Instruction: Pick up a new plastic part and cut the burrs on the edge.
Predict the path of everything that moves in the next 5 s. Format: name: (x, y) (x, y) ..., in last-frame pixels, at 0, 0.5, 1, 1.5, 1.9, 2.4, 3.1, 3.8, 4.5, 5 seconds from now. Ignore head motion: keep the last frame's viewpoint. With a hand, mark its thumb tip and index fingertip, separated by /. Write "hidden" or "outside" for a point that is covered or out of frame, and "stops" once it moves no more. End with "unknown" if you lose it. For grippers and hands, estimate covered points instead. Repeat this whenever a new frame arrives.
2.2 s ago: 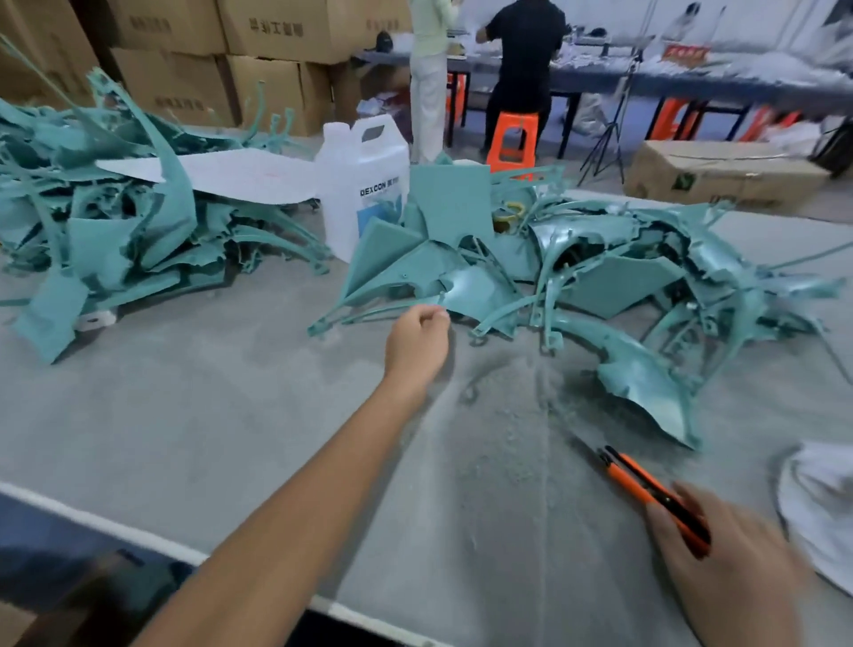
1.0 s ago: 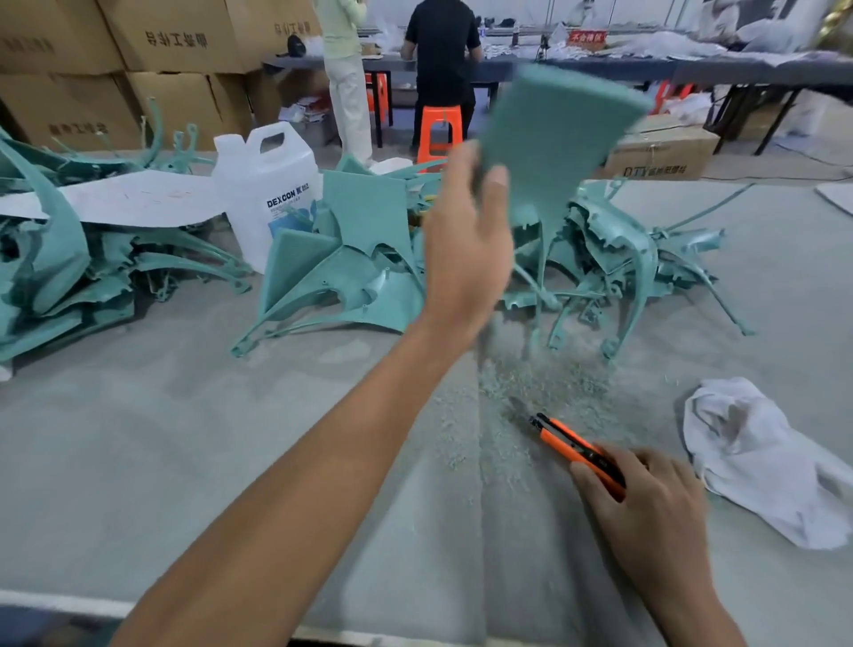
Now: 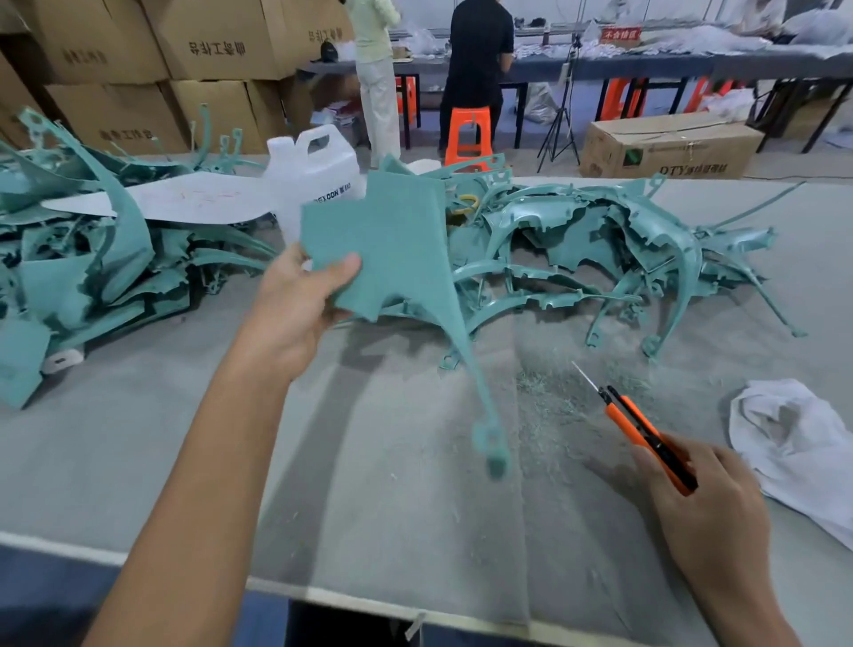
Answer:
orange utility knife: (640, 430) (653, 432) (648, 433) (667, 424) (518, 499) (471, 497) (474, 486) (475, 478) (546, 422) (529, 436)
teal plastic part with long arm: (393, 253) (427, 450) (426, 425) (410, 390) (449, 421) (438, 418) (441, 419) (433, 412) (409, 419) (429, 380)
left hand: (357, 264)/(345, 243) (414, 405)/(414, 372) (525, 494)/(464, 407) (394, 385)/(376, 379) (419, 403)/(404, 392) (423, 404)/(413, 394) (425, 411)/(398, 417) (419, 408)/(392, 411) (429, 461)/(407, 392) (404, 395)/(419, 359)
right hand: (642, 460)/(658, 441) (652, 454)/(673, 440) (638, 454)/(669, 436) (660, 448)/(673, 427) (509, 520)/(495, 490) (461, 499)/(451, 477) (462, 493)/(454, 461) (461, 484)/(453, 449) (543, 460)/(547, 443) (525, 471)/(533, 464)

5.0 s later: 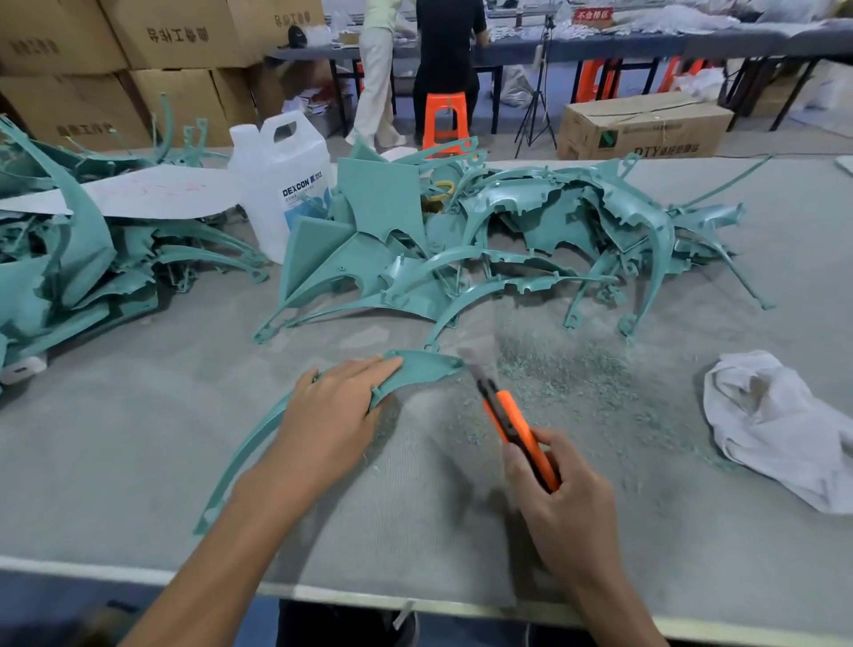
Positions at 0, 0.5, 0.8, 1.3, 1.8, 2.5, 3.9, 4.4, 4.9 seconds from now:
orange utility knife: (510, 420) (513, 418) (500, 420) (485, 429) (534, 406) (553, 401) (508, 472) (514, 471) (509, 460)
teal plastic part with long arm: (407, 370) (410, 362) (406, 373) (444, 368) (437, 369) (462, 376) (408, 419) stops
left hand: (384, 386)/(398, 348) (390, 377)/(403, 346) (376, 393)/(399, 374) (389, 397)/(424, 387) (396, 397)/(426, 368) (456, 381)/(401, 319) (444, 460)/(412, 410) (442, 457)/(412, 412) (440, 464)/(415, 413)
right hand: (507, 455)/(515, 447) (513, 451)/(518, 445) (504, 468)/(512, 438) (498, 459)/(509, 437) (534, 449)/(537, 429) (502, 438)/(520, 433) (521, 495)/(524, 487) (525, 497)/(532, 493) (526, 486)/(531, 481)

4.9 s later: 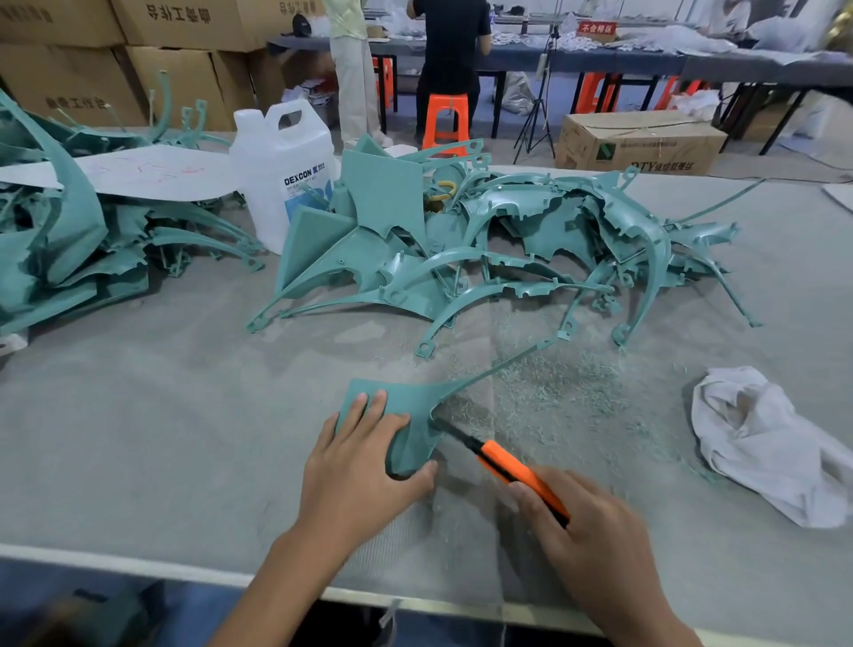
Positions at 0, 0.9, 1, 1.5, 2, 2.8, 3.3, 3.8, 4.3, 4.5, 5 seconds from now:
orange utility knife: (503, 463) (498, 480) (499, 479) (482, 489) (493, 471) (505, 460) (508, 451) (506, 443) (500, 442) (513, 433) (553, 405)
teal plastic part with long arm: (408, 416) (396, 418) (397, 417) (397, 416) (395, 419) (401, 420) (404, 418) (404, 422) (424, 426) stops
left hand: (433, 464)/(409, 412) (412, 471)/(373, 455) (412, 471)/(373, 456) (411, 471)/(374, 454) (423, 467)/(380, 436) (423, 466)/(385, 433) (423, 465)/(388, 435) (428, 471)/(391, 440) (457, 461)/(415, 397) stops
right hand: (519, 489)/(522, 484) (506, 496)/(514, 493) (510, 501)/(514, 493) (492, 500)/(495, 489) (499, 497)/(508, 492) (505, 488)/(514, 473) (510, 490)/(521, 447) (521, 480)/(509, 443) (514, 468)/(506, 426) (526, 458)/(515, 424) (551, 440)/(558, 390)

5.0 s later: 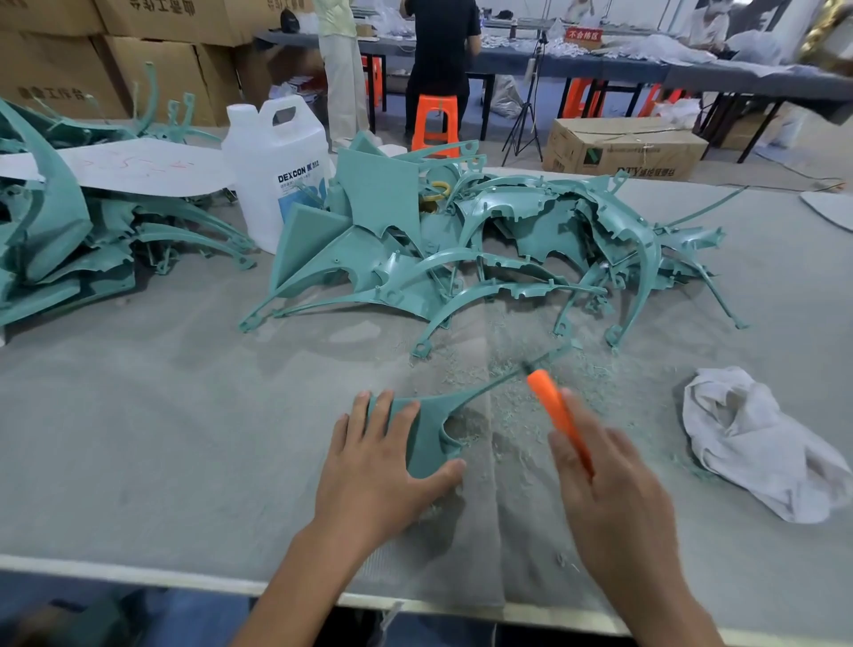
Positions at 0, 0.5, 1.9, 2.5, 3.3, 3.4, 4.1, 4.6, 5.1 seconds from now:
orange utility knife: (553, 404) (515, 435) (563, 408) (547, 394) (489, 423) (489, 420) (493, 414) (494, 411) (531, 400)
teal plastic part with long arm: (425, 427) (426, 425) (424, 425) (277, 429) (273, 366) (272, 366) (267, 365) (267, 365) (301, 393)
left hand: (458, 458)/(414, 393) (457, 460)/(413, 395) (452, 454)/(412, 391) (417, 388)/(411, 376) (428, 382)/(409, 392) (429, 381)/(408, 394) (425, 377)/(405, 397) (427, 379)/(407, 402) (468, 325)/(452, 338)
right hand: (552, 439)/(558, 389) (529, 463)/(518, 420) (578, 446)/(580, 399) (558, 441)/(553, 407) (496, 454)/(506, 424) (493, 455)/(504, 423) (506, 438)/(509, 411) (507, 432)/(508, 408) (537, 425)/(542, 401)

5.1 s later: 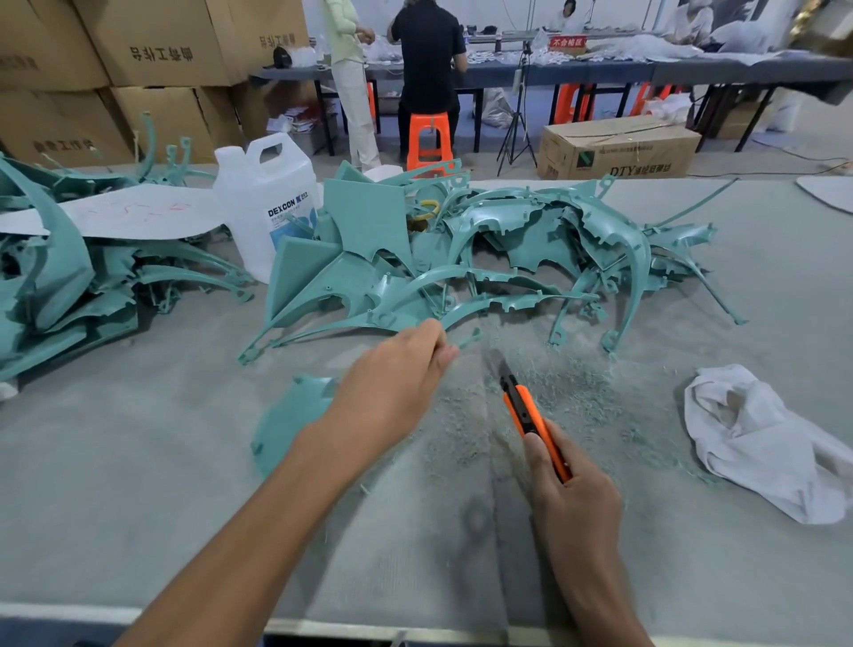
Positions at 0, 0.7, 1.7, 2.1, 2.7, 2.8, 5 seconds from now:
orange utility knife: (525, 414) (541, 404) (467, 450) (495, 402) (576, 372) (537, 380) hidden
teal plastic part with long arm: (291, 424) (326, 451) (387, 423) (399, 417) (396, 416) (395, 415) hidden
left hand: (453, 344)/(439, 359) (333, 532)/(300, 406) (385, 432)/(398, 393) (374, 442)/(392, 394) (378, 431)/(391, 390) (379, 429)/(392, 391) unknown
right hand: (532, 439)/(536, 414) (548, 438)/(548, 414) (489, 495)/(478, 444) (516, 423)/(500, 393) (581, 380)/(573, 396) (546, 397)/(531, 385) unknown

